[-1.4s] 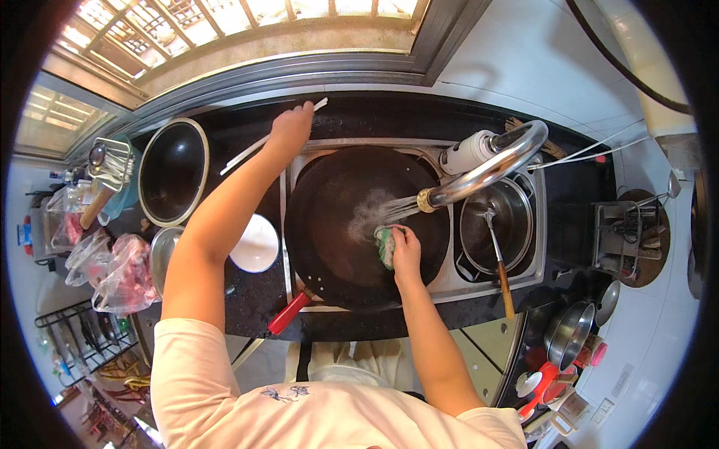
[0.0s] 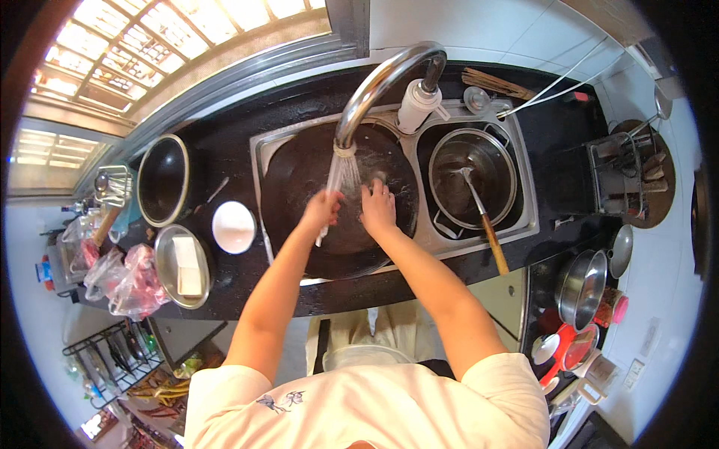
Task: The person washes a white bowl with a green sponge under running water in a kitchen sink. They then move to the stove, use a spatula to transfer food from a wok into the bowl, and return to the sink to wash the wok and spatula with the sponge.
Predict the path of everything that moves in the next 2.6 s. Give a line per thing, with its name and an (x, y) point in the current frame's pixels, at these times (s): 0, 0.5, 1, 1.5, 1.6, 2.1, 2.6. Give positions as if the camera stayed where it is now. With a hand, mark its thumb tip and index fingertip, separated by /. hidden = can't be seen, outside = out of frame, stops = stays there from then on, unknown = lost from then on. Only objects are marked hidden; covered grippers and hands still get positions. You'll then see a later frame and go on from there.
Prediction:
white chopsticks: (329, 202) (356, 215) (339, 227) (340, 234) (332, 227) (353, 200) (351, 217)
green sponge: (379, 183) (350, 202) (339, 196) (379, 172) (369, 180) (357, 199) (345, 192)
left hand: (333, 193)/(339, 197) (359, 220)/(360, 228) (348, 223)/(346, 230) (344, 240)/(341, 250) (336, 232)/(336, 241) (355, 209)/(357, 206) (354, 232)/(354, 240)
right hand: (363, 205)/(366, 188) (354, 192)/(368, 188) (348, 184)/(365, 180) (371, 170)/(385, 167) (366, 184)/(374, 175) (351, 207)/(360, 197) (357, 177)/(371, 168)

